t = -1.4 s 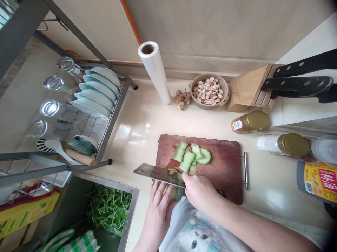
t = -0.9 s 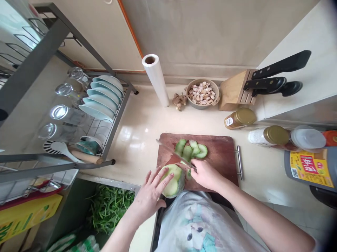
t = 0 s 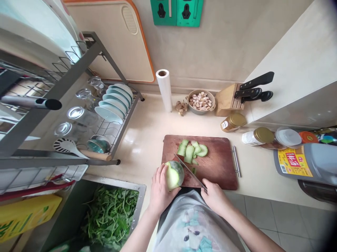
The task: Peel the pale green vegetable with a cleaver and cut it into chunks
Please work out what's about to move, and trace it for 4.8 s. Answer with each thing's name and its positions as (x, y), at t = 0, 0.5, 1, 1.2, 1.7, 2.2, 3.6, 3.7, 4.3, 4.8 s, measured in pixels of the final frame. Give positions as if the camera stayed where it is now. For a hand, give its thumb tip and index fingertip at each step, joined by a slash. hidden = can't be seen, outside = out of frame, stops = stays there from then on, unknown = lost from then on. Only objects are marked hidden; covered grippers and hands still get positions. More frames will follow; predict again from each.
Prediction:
steel cleaver with black handle: (192, 174) (179, 183) (179, 184) (179, 183) (176, 177) (175, 173) (178, 160) (181, 161) (176, 165) (178, 155)
left hand: (177, 186)/(167, 166) (177, 189)/(177, 184) (175, 191)/(178, 189) (174, 191)/(177, 189) (178, 189)/(176, 183) (176, 188)/(178, 178) (174, 187)/(181, 170) (173, 187)/(181, 170) (173, 187)/(180, 170) (177, 188)/(183, 166)
right hand: (205, 187)/(203, 191) (205, 199)/(199, 193) (204, 198)/(197, 189) (204, 196)/(197, 189) (202, 189)/(196, 186) (200, 185)/(194, 180) (193, 169)/(191, 169) (196, 170)/(194, 169) (198, 169)/(193, 167) (192, 163)/(193, 166)

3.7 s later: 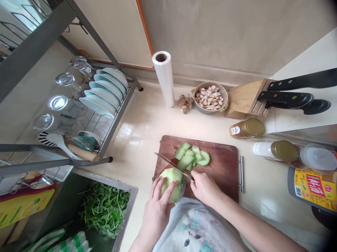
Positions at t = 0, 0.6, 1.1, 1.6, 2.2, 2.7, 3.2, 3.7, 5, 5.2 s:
steel cleaver with black handle: (177, 168) (171, 174) (175, 162) (185, 181) (174, 194) (173, 191) (168, 184) (169, 182) (170, 168) (169, 165)
round pale green vegetable: (172, 185) (173, 186) (174, 186) (168, 181) (170, 179) (169, 177) (170, 182) (172, 184) stops
left hand: (165, 199)/(175, 182) (165, 199)/(175, 182) (170, 200)/(179, 177) (171, 190)/(166, 169) (170, 198)/(169, 193) (168, 199)/(170, 195) (170, 198)/(168, 187) (171, 199)/(171, 185) (174, 195)/(172, 175) (173, 196)/(175, 176)
right hand: (193, 182)/(191, 180) (196, 184)/(191, 179) (190, 174)/(190, 176) (197, 199)/(195, 201) (202, 218)/(194, 203) (202, 205)/(196, 198) (197, 196)/(191, 190) (201, 198)/(192, 191) (191, 181)/(186, 179) (187, 177)/(185, 175)

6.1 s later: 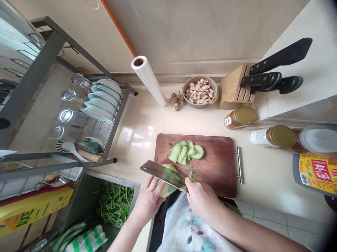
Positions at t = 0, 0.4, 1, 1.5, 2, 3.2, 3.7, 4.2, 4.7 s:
steel cleaver with black handle: (167, 176) (166, 167) (176, 164) (168, 181) (167, 181) (164, 175) (169, 177) stops
round pale green vegetable: (168, 181) (167, 181) (164, 175) (169, 174) (169, 171) (168, 180) stops
left hand: (161, 193)/(167, 182) (160, 192)/(169, 177) (168, 184)/(163, 163) (169, 190)/(167, 180) (165, 187)/(166, 188) (172, 191)/(169, 180) stops
right hand: (192, 190)/(188, 189) (186, 180)/(182, 178) (189, 179)/(187, 178) (192, 203)/(187, 199) (190, 204)/(185, 201) (185, 193)/(181, 188) (189, 200)/(184, 192) (189, 199)/(185, 191) (189, 195)/(185, 187)

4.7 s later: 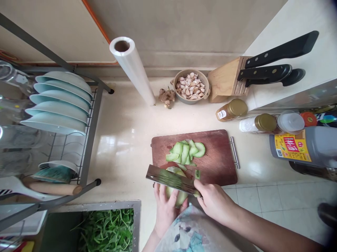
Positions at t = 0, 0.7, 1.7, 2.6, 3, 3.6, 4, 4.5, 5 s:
steel cleaver with black handle: (175, 181) (171, 175) (167, 206) (169, 199) (166, 190) (165, 180) (166, 169) (190, 157) (190, 170)
round pale green vegetable: (175, 186) (175, 186) (169, 186) (170, 183) (172, 191) stops
left hand: (182, 196)/(178, 187) (183, 196)/(179, 185) (173, 210)/(171, 199) (170, 209)/(171, 204) (174, 207)/(170, 198) (173, 206)/(172, 193) (172, 207)/(172, 194) (175, 202)/(169, 189) (193, 198)/(197, 187)
right hand: (202, 196)/(195, 189) (196, 188)/(191, 184) (202, 210)/(193, 201) (201, 204)/(193, 198) (199, 198)/(192, 196) (194, 190)/(187, 187) (186, 181)/(183, 180) (202, 177)/(198, 176) (207, 187)/(208, 184)

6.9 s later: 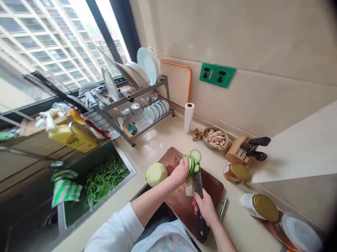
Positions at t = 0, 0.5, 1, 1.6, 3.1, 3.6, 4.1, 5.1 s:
steel cleaver with black handle: (195, 183) (154, 212) outside outside outside outside (170, 247) (186, 210)
pile of green peels: (192, 163) (148, 181) outside outside outside stops
small green peel scrap: hidden hidden hidden hidden outside outside (161, 211) (172, 193)
left hand: (185, 183)/(188, 157) (138, 208)/(132, 186) outside outside outside unknown
right hand: (192, 191)/(194, 195) (151, 230)/(160, 231) outside outside outside outside outside (193, 238)/(193, 236)

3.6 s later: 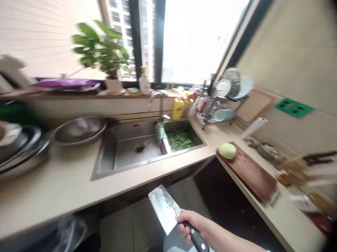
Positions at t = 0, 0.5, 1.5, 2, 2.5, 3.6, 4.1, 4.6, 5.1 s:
steel cleaver with black handle: (166, 211) (269, 192) (267, 186) (216, 213) outside outside (141, 222) (253, 194) (277, 179)
round pale green vegetable: (227, 150) (227, 150) (227, 150) (227, 150) (227, 150) (227, 150) (227, 150) (227, 150) (233, 157)
small green peel scrap: (167, 209) (259, 172) (256, 170) (205, 176) outside hidden hidden hidden hidden
right hand: (179, 222)/(181, 223) (278, 208)/(282, 217) (279, 201)/(277, 201) unknown

